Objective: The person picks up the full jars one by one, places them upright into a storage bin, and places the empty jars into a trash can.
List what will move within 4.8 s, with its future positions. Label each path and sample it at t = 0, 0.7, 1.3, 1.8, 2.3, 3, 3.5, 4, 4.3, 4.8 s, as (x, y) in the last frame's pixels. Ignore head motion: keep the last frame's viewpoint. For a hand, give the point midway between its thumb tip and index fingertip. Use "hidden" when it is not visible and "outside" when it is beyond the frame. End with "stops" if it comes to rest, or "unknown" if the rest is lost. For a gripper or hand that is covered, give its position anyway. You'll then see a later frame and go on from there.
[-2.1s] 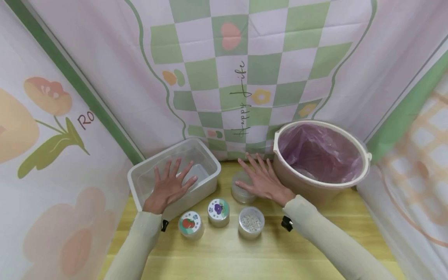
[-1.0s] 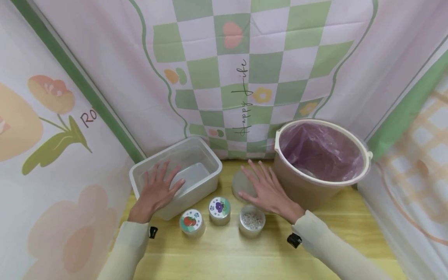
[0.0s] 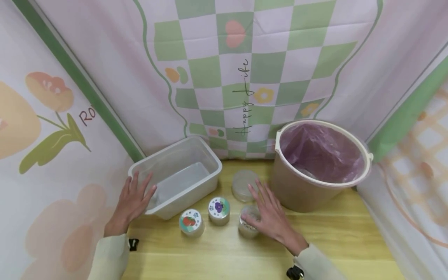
clear jar filled with seeds: (249, 222) (250, 220) (248, 219) (244, 195) (220, 171) (190, 157) (179, 155) (178, 160) (182, 165) hidden
right hand: (255, 200) (257, 213) (252, 214) (246, 191) (222, 166) (189, 148) (180, 148) (183, 158) (187, 165) (189, 161)

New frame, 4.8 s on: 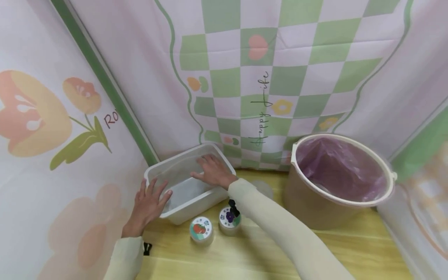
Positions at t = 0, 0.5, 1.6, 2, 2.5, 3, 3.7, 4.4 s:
right hand: (203, 167) (207, 172) (232, 183) (238, 186) (253, 186) (270, 179) (309, 171) (352, 164)

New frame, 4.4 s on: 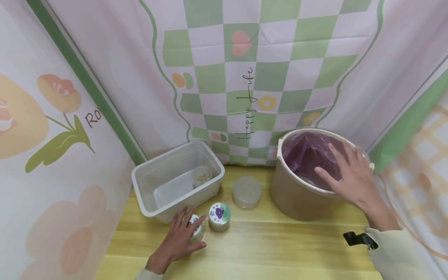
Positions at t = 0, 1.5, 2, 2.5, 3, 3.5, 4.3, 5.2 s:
jar with red fruit lid: (193, 226) (191, 227) (192, 226) (195, 224) (200, 217) (208, 209) (230, 185) (265, 152)
left hand: (215, 229) (206, 229) (207, 228) (210, 227) (215, 219) (223, 211) (246, 187) (282, 155)
right hand: (334, 157) (355, 160) stops

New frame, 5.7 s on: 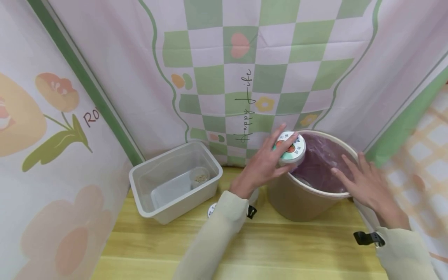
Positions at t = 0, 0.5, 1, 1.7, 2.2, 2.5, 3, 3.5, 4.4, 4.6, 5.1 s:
jar with red fruit lid: (290, 148) (308, 152) (315, 156) hidden hidden hidden hidden hidden hidden hidden hidden
left hand: (305, 151) (322, 157) (329, 161) (322, 163) (299, 167) (287, 172) (267, 185) (253, 196) (235, 210) (233, 213) (231, 219)

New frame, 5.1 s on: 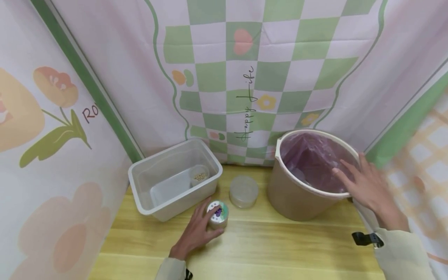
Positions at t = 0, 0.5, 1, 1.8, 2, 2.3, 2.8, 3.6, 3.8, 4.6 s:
jar with purple grape lid: (218, 213) (218, 213) (218, 213) (221, 212) (223, 210) (227, 209) (234, 204) (250, 191) (253, 186) (269, 167)
left hand: (231, 217) (231, 218) (231, 217) (232, 216) (234, 215) (238, 213) (244, 210) (257, 195) (260, 191) (273, 173)

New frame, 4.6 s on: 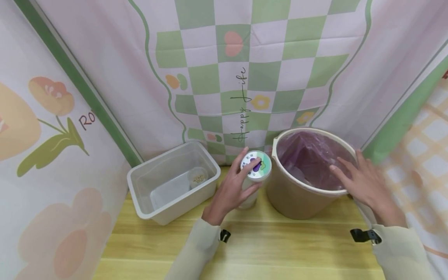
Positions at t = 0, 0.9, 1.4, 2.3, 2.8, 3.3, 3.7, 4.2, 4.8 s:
jar with purple grape lid: (255, 166) (277, 149) (288, 147) (308, 148) (313, 148) hidden hidden hidden hidden
left hand: (269, 173) (289, 157) (300, 154) (321, 155) (326, 155) (329, 149) (327, 150) (303, 146) (268, 158)

